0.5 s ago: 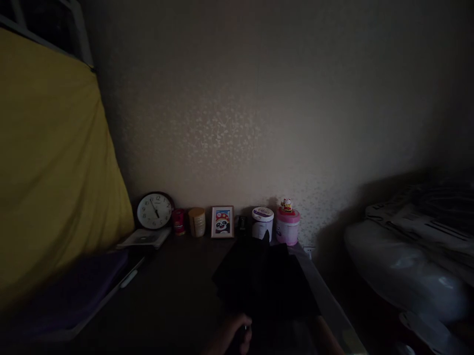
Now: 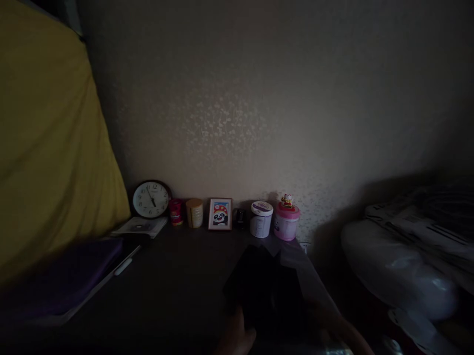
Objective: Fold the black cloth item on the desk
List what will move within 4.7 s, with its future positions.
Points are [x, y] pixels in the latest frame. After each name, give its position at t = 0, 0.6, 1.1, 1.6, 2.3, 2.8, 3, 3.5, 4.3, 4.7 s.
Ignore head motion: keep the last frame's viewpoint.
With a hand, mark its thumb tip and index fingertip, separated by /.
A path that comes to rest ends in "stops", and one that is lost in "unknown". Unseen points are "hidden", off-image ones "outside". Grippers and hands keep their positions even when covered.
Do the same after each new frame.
black folding umbrella: [264, 292] [269, 301] [269, 303] [268, 302] [269, 305] [268, 304] [269, 304] [271, 304] [265, 298] [265, 296]
left hand: [254, 328]/[245, 301] [251, 333]/[248, 306] [255, 330]/[252, 321] [258, 338]/[254, 323] [246, 348]/[253, 307] [244, 348]/[254, 309] [246, 345]/[253, 311] [254, 347]/[248, 306] [255, 340]/[247, 305] [250, 336]/[247, 303]
right hand: [305, 309]/[301, 308] [303, 284]/[297, 280] [268, 278]/[256, 265] [261, 269]/[254, 267] [277, 305]/[269, 295] [263, 275]/[259, 265] [266, 267]/[261, 264] [295, 265]/[293, 263] [283, 290]/[284, 280] [252, 281]/[253, 271]

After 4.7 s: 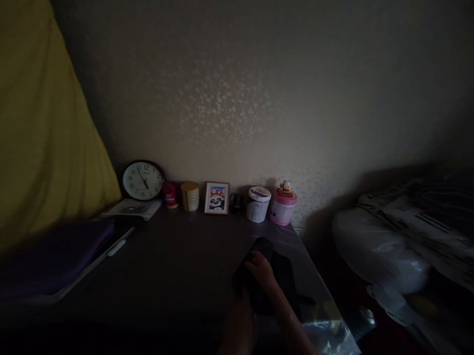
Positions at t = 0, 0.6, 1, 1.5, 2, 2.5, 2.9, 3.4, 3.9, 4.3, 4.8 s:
right hand: [249, 262]/[250, 253] [244, 270]/[238, 270] [253, 268]/[245, 269] [251, 259]/[248, 263] [296, 263]/[294, 263] [289, 269]/[287, 270] [269, 247]/[269, 246] [252, 253]/[252, 248] [250, 265]/[244, 266] [260, 248]/[254, 246] [274, 253]/[270, 248]

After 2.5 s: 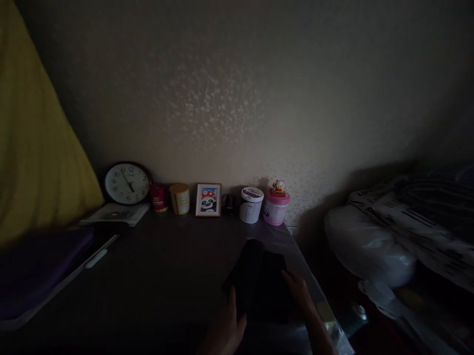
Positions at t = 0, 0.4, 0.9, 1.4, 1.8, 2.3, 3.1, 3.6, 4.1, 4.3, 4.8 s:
black folding umbrella: [256, 281] [255, 282] [251, 281] [251, 279] [253, 283] [254, 283] [250, 280] [250, 281] [245, 281] stops
left hand: [243, 315]/[232, 288] [243, 319]/[234, 287] [245, 321]/[235, 293] [242, 319]/[239, 284] [240, 322]/[237, 285] [239, 318]/[234, 284] [232, 310]/[225, 283] [234, 317]/[227, 284] [238, 317]/[231, 307] [238, 319]/[232, 304] [235, 319]/[234, 284]
right hand: [283, 271]/[281, 273] [262, 250]/[261, 249] [244, 256]/[245, 251] [242, 270]/[236, 271] [252, 251]/[247, 248] [267, 255]/[263, 250] [280, 262]/[275, 261] [272, 262]/[271, 266] [244, 254]/[243, 254] [242, 259]/[238, 259] [239, 275]/[233, 274]

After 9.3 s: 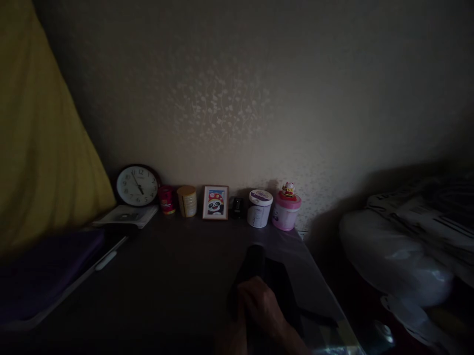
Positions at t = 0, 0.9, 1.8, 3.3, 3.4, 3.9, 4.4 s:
right hand: [244, 290]/[236, 291] [289, 265]/[285, 264] [275, 267]/[272, 269] [245, 295]/[237, 297] [245, 286]/[238, 287] [250, 255]/[246, 254] [289, 266]/[285, 265]

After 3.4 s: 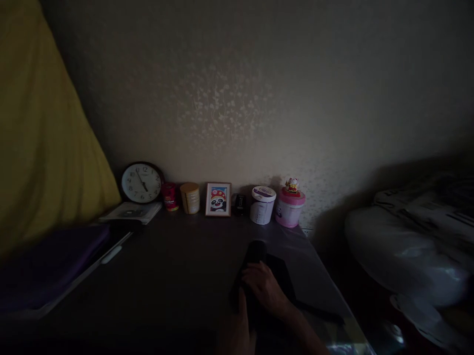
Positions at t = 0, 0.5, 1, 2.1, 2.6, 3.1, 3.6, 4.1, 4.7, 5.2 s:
black folding umbrella: [261, 283] [260, 286] [266, 288] [260, 285] [258, 284] [258, 283] [256, 285] [257, 285] [284, 290] [273, 294]
left hand: [248, 334]/[241, 291] [248, 332]/[239, 292] [249, 327]/[239, 292] [247, 330]/[239, 291] [246, 329]/[238, 295] [250, 326]/[243, 284] [247, 328]/[240, 286] [245, 329]/[238, 287] [258, 306]/[257, 322] [254, 308]/[254, 344]
right hand: [249, 281]/[241, 282] [254, 251]/[249, 250] [294, 263]/[290, 262] [260, 258]/[260, 256] [246, 263]/[243, 262] [243, 272]/[238, 275] [252, 251]/[246, 249] [255, 256]/[250, 249] unknown

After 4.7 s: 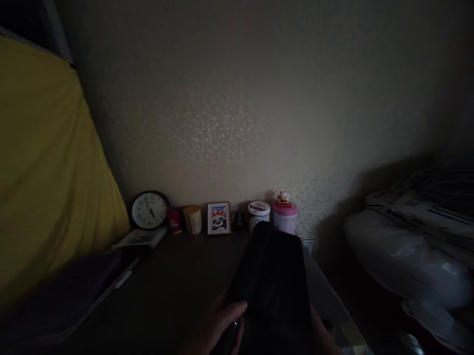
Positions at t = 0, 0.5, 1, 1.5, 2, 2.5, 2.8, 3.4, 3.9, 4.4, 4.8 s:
black folding umbrella: [268, 286] [266, 298] [273, 301] [271, 297] [267, 295] [269, 296] [267, 296] [266, 295] [269, 301] stops
left hand: [245, 300]/[247, 318] [249, 312]/[251, 347] [263, 348]/[258, 334] [256, 334]/[244, 308] [261, 331]/[252, 315] [261, 334]/[252, 314] [259, 344]/[244, 293] [255, 348]/[246, 308] [255, 343]/[246, 307] [256, 338]/[245, 307] [256, 338]/[245, 308]

